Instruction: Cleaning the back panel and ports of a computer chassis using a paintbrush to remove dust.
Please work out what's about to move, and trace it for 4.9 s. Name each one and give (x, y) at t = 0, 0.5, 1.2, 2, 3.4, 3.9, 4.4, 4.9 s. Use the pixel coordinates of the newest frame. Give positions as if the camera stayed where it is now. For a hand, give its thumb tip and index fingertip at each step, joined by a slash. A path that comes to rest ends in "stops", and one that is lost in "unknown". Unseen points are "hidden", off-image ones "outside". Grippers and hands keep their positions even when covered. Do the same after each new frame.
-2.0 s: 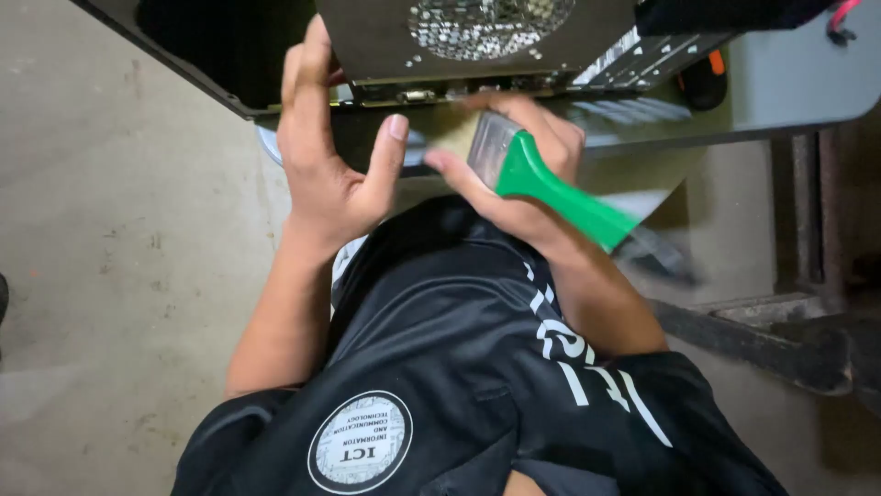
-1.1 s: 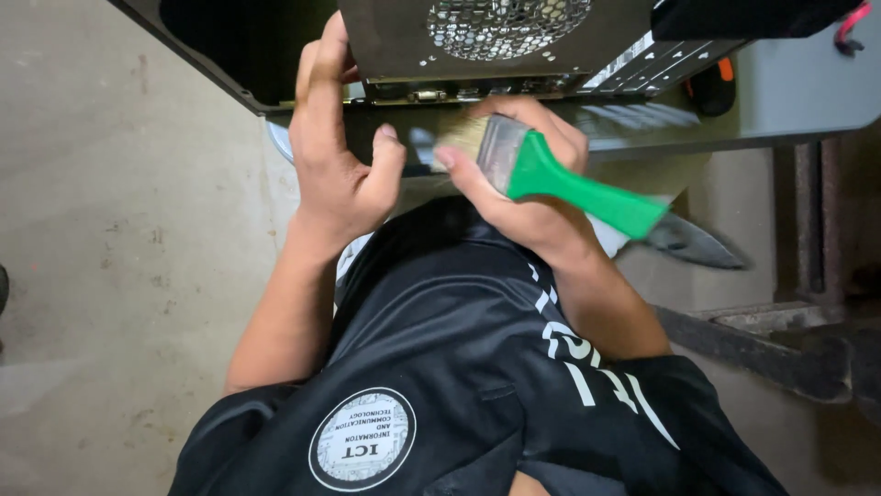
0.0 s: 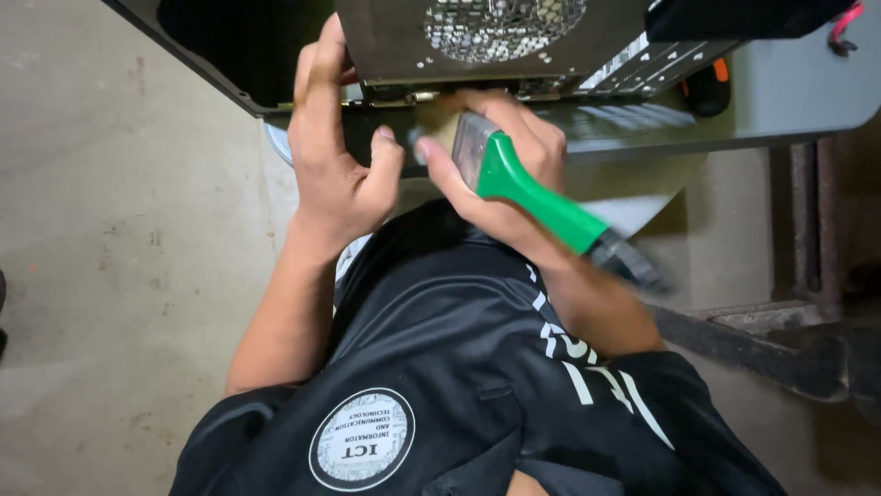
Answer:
left hand: (378, 130)/(336, 27) (378, 131)/(339, 24) (377, 118)/(337, 24) (372, 126)/(342, 21) (345, 115)/(347, 36) (345, 117)/(348, 40) (346, 115)/(346, 38) (324, 118)/(311, 28)
right hand: (424, 141)/(451, 109) (425, 146)/(454, 92) (400, 128)/(435, 140) (399, 129)/(446, 150) (433, 141)/(447, 106) (436, 164)/(433, 137) (412, 138)/(425, 97) (417, 167)/(449, 98)

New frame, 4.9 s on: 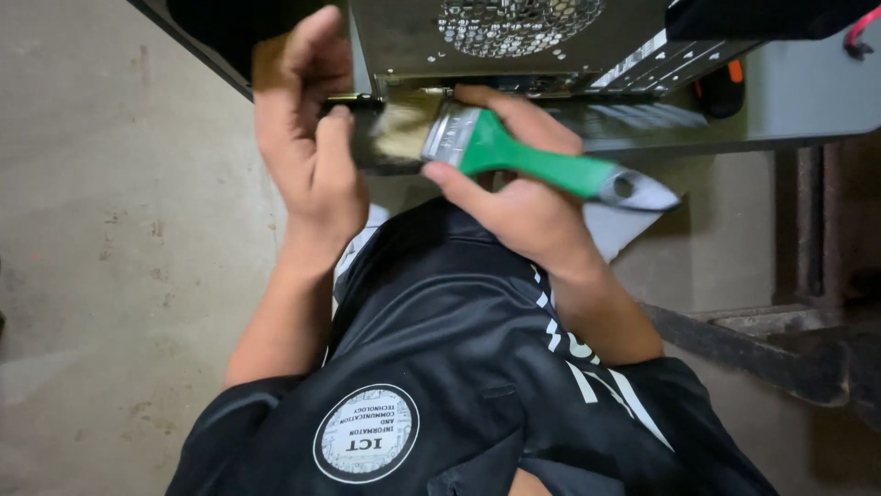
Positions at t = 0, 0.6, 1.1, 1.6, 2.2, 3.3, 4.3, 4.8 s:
left hand: (335, 115)/(324, 22) (303, 151)/(330, 83) (294, 131)/(342, 89) (310, 152)/(341, 98) (391, 135)/(354, 83) (365, 85)/(356, 80) (355, 114)/(353, 89) (361, 114)/(356, 87)
right hand: (427, 166)/(462, 97) (417, 217)/(454, 124) (354, 181)/(403, 103) (374, 185)/(418, 118) (582, 174)/(637, 146) (599, 180)/(652, 146) (621, 196)/(670, 164) (529, 198)/(585, 142)

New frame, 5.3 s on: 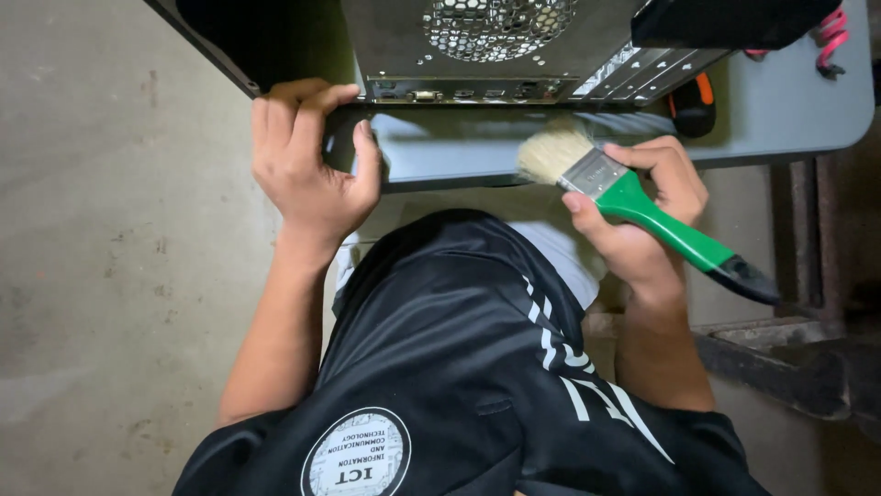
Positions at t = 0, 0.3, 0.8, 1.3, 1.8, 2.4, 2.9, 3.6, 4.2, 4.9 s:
left hand: (357, 120)/(352, 92) (355, 122)/(352, 93) (348, 137)/(356, 94) stops
right hand: (568, 196)/(612, 156) (556, 174)/(605, 141) (562, 170)/(601, 129) (559, 180)/(599, 129) (550, 168)/(592, 120) (551, 205)/(595, 149) (553, 164)/(599, 127) (518, 203)/(573, 144) (555, 169)/(606, 136) (543, 168)/(589, 125)

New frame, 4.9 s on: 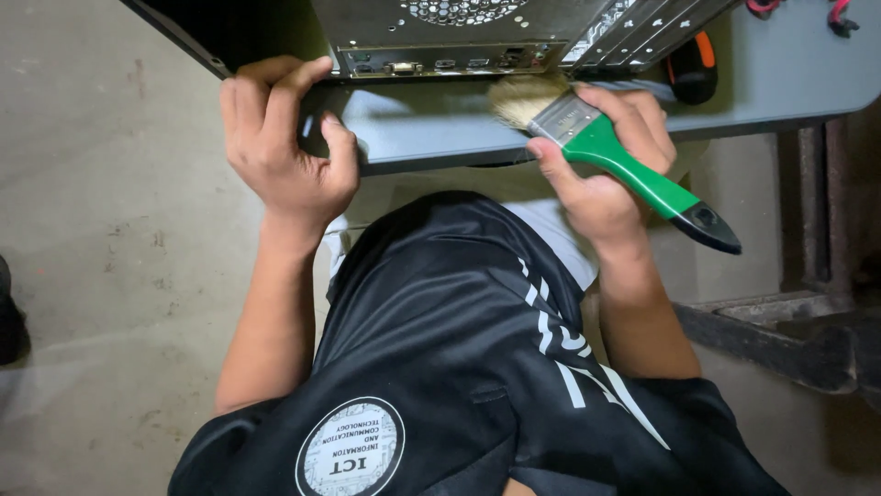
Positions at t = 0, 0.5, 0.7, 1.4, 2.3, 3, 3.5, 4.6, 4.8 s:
right hand: (531, 142)/(580, 94) (524, 158)/(564, 98) (532, 183)/(570, 120) (511, 137)/(560, 90) (574, 163)/(620, 122) (539, 142)/(591, 120) (527, 165)/(585, 137) (501, 161)/(546, 106) (510, 157)/(556, 137)

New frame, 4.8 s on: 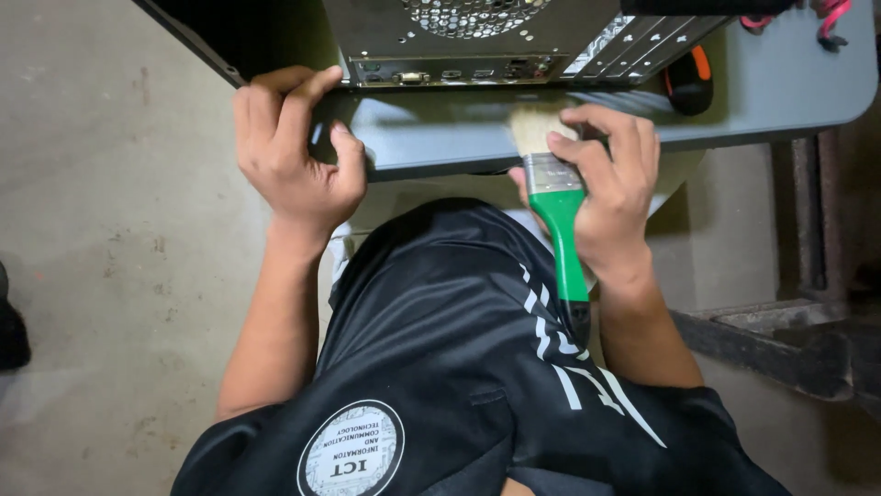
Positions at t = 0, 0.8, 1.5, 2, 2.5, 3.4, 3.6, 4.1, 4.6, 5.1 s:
right hand: (512, 164)/(557, 145) (514, 125)/(556, 116) (547, 115)/(567, 98) (546, 107)/(564, 87) (510, 112)/(526, 75) (506, 129)/(547, 76) (499, 125)/(554, 73) (492, 119)/(559, 64) (490, 105)/(551, 63) (506, 95)/(566, 49)

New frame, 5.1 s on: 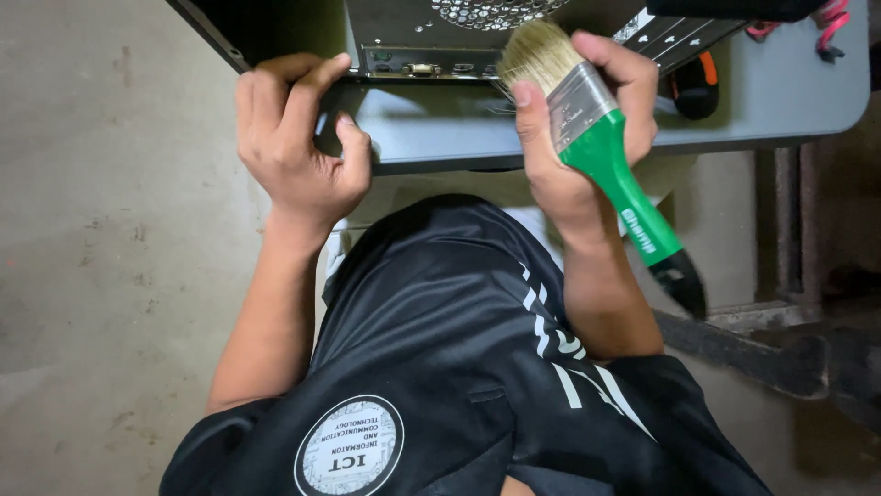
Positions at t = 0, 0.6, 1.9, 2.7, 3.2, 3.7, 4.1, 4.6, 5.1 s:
right hand: (524, 88)/(587, 44) (526, 84)/(575, 49) (525, 96)/(565, 56) (509, 129)/(558, 94) (514, 109)/(549, 82) (538, 93)/(571, 64) (528, 72)/(550, 48) (546, 81)/(584, 70) (556, 63)/(596, 43)

